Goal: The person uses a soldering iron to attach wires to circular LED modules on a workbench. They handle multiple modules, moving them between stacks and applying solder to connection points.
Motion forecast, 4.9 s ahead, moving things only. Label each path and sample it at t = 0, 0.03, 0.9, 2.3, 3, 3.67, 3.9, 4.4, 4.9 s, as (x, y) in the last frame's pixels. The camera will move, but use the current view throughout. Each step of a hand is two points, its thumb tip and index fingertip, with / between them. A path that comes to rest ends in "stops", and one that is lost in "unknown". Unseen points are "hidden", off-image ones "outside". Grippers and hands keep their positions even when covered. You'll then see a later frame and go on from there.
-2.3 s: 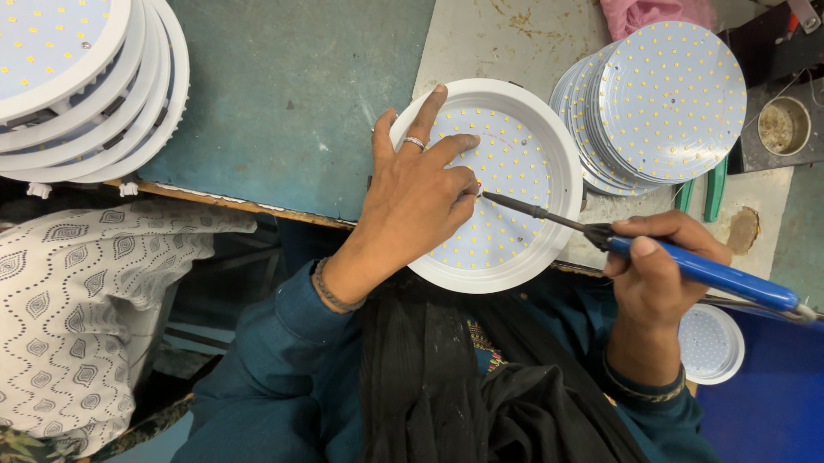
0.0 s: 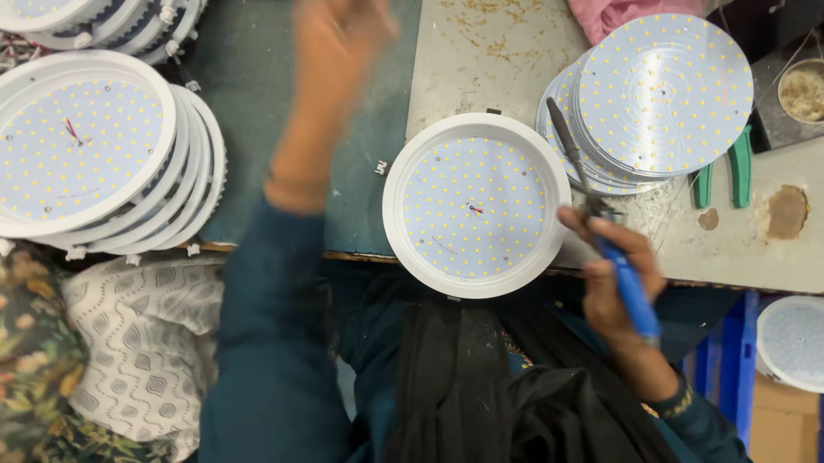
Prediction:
blue soldering iron: (608, 238) (594, 234) (589, 194) (600, 185) (602, 201) (672, 237) (672, 275) (645, 257) (656, 260)
round white-rimmed LED module: (476, 206) (476, 206) (503, 204) (500, 201) (505, 209) (503, 210) (503, 211) stops
left hand: (431, 85)/(433, 48) (431, 85)/(433, 48) (492, 210)/(489, 207) (498, 212)/(494, 211) (499, 221)/(491, 219) (495, 224)/(486, 222) (494, 228)/(483, 228) (491, 228)/(481, 228) (487, 229)/(481, 229)
right hand: (595, 260)/(602, 220) (575, 257)/(586, 219) (570, 231)/(581, 184) (576, 223)/(592, 179) (577, 229)/(593, 188) (667, 262)/(688, 219) (679, 268)/(671, 248) (636, 246)/(629, 243) (645, 246)/(640, 244)

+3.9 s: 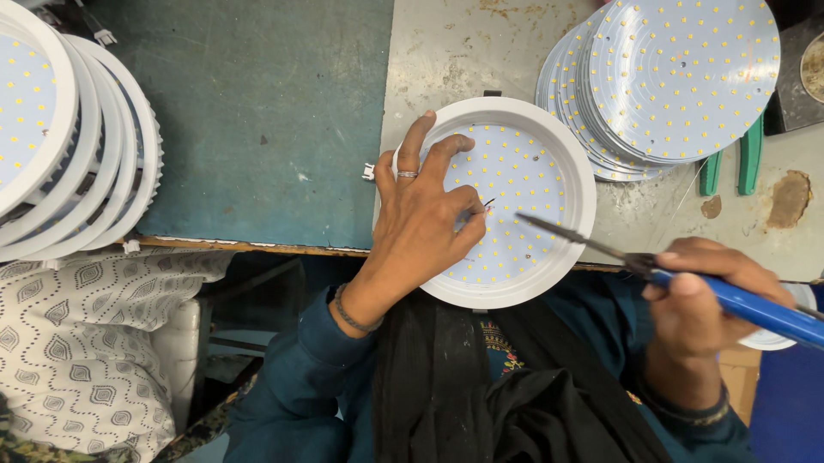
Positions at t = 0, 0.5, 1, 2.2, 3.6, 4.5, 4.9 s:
blue soldering iron: (676, 279) (648, 259) (662, 264) (618, 201) (565, 168) (620, 203) (634, 265)
round white-rimmed LED module: hidden hidden hidden (443, 187) (467, 210) stops
left hand: (480, 222)/(467, 222) (476, 222)/(465, 222) (472, 223)/(465, 222) (415, 114)/(418, 71) (452, 224)/(445, 222) stops
right hand: (686, 273)/(676, 247) (640, 247)/(629, 241) (652, 250)/(643, 244) (593, 230)/(619, 173) (551, 208)/(556, 152) (602, 230)/(627, 180) (627, 256)/(620, 243)

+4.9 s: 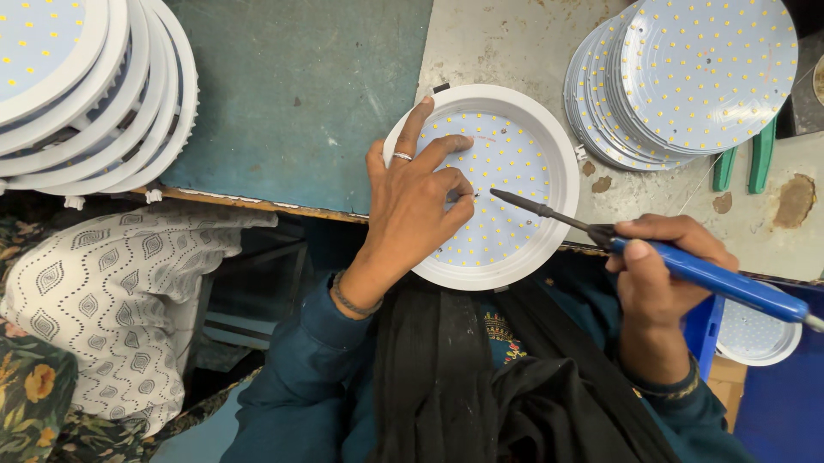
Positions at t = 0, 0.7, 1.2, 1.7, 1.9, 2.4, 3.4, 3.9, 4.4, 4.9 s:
blue soldering iron: (644, 250) (635, 248) (626, 245) (634, 243) (628, 242) (638, 239) (718, 178) (754, 166) (806, 150) outside
round white-rimmed LED module: (480, 188) (479, 188) (478, 188) (478, 186) (478, 186) (475, 185) outside hidden hidden hidden
stack of flat LED discs: (669, 84) (669, 84) (669, 84) (669, 84) (669, 84) (669, 84) (669, 84) (669, 84) (669, 84) (743, 55)
flat LED disc: (708, 66) (708, 66) (708, 66) (708, 66) (708, 66) (708, 66) (708, 66) (708, 66) (708, 66) (816, 23)
left hand: (465, 202)/(458, 202) (463, 202)/(455, 204) (462, 202)/(455, 204) (461, 202)/(453, 202) (460, 202)/(452, 203) (459, 202)/(451, 202) outside outside outside outside
right hand: (640, 239)/(630, 230) (621, 236)/(615, 228) (608, 230)/(604, 224) (626, 233)/(618, 225) (615, 229)/(609, 223) (628, 231)/(620, 225) (750, 189)/(725, 177) unknown

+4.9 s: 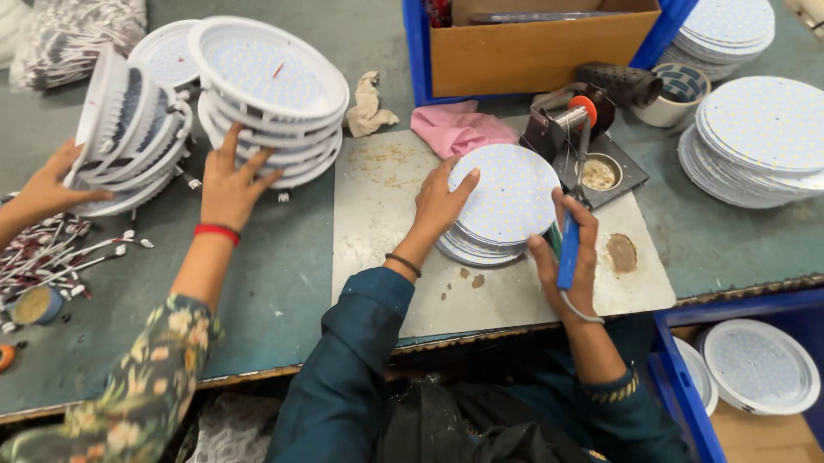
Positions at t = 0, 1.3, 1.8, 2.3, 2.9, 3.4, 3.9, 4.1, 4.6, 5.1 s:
blue soldering iron: (573, 216) (583, 282) (598, 289) (691, 296) (544, 284) (535, 175) (547, 195) (585, 218) (656, 261) (595, 248)
stack of flat LED discs: (494, 213) (464, 237) (464, 237) (464, 237) (464, 237) (484, 242) (501, 256) (494, 275) stops
flat LED disc: (505, 193) (469, 228) (469, 228) (469, 228) (469, 228) (491, 235) (503, 250) (494, 270) stops
thin solder wire: hidden hidden (334, 296) (412, 304) (495, 312) (437, 186) (457, 210) (438, 259) (460, 293) (463, 282)
left hand: (478, 170)/(456, 153) (558, 367)/(559, 353) (296, 295)/(256, 264) (372, 235)/(373, 236) (473, 287)/(483, 302) (431, 186)/(436, 190) (461, 208)/(460, 207) (433, 257)/(438, 256) (451, 301)/(444, 303) (454, 292)/(446, 294)
right hand: (532, 238)/(565, 204) (546, 301)/(573, 270) (575, 308)/(585, 295) (634, 308)/(660, 277) (504, 321)/(536, 291) (508, 212)/(527, 171) (520, 226)/(539, 194) (577, 234)/(588, 205) (659, 249)/(652, 252) (586, 237)/(582, 243)

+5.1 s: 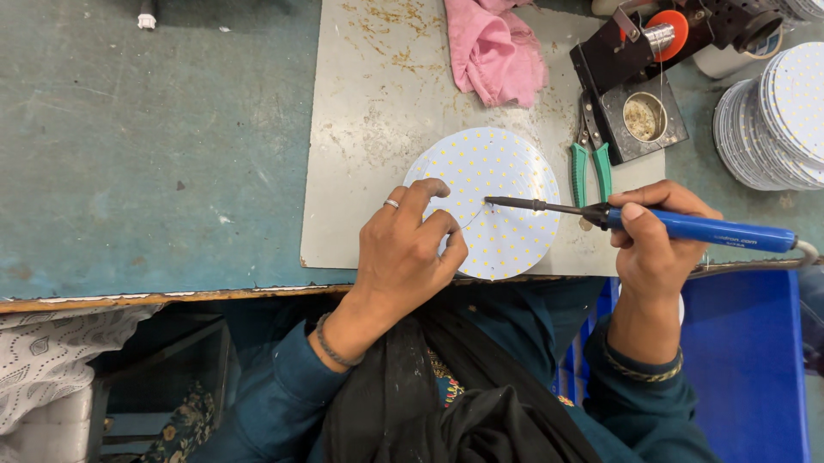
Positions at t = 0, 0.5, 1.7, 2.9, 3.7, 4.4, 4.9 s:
blue soldering iron: (637, 220) (651, 225) (687, 232) (669, 241) (659, 223) (644, 214) (645, 231)
flat LED disc: (488, 203) (488, 203) (491, 201) (475, 213) (278, 124) stops
thin solder wire: (471, 220) (481, 215) (466, 276) (435, 268) (500, 194) (499, 199) (499, 208)
left hand: (453, 229)/(444, 231) (466, 223)/(457, 226) (449, 278)/(442, 270) (423, 272)/(423, 276) (489, 201)/(483, 200) (492, 208)/(486, 202) (490, 218)/(482, 216)
right hand: (637, 206)/(618, 207) (655, 213)/(634, 213) (700, 224)/(691, 225) (686, 232)/(673, 232) (669, 215)/(646, 212) (643, 203)/(622, 203) (642, 222)/(623, 218)

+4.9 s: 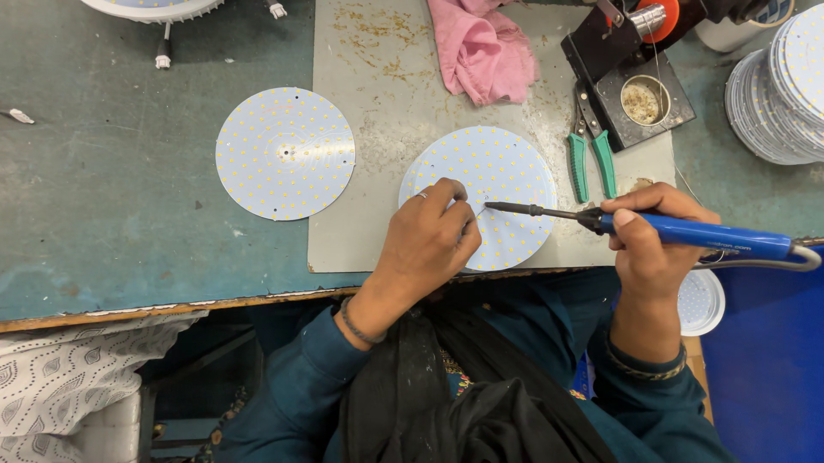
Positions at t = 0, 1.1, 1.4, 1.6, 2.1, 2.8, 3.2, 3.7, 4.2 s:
blue soldering iron: (633, 225) (675, 219) (679, 221) (680, 212) (639, 216) (546, 186) (533, 166) (598, 159) (588, 170)
flat LED disc: (484, 198) (481, 202) (426, 198) (377, 193) (318, 177) (470, 207) (466, 197) (473, 175) (326, 106)
flat LED disc: hidden hidden (435, 200) (404, 194) (325, 180) (470, 219) (466, 210) (473, 208) (484, 196)
thin solder wire: (480, 212) (445, 272) (401, 241) (371, 220) (296, 167) (436, 201) (412, 158) (455, 123) hidden
left hand: (474, 222)/(464, 221) (430, 278)/(431, 274) (358, 239)/(363, 242) (291, 224)/(300, 222) (286, 172)/(281, 173) (424, 205)/(420, 198) (403, 164)/(394, 149) (441, 120)/(436, 113) (256, 112)/(257, 108)
right hand: (627, 216)/(612, 213) (690, 215)/(672, 211) (700, 223)/(685, 223) (695, 207)/(679, 207) (662, 215)/(648, 212) (507, 224)/(528, 170) (482, 228)/(520, 157) (521, 206)/(589, 162) (521, 214)/(583, 162)

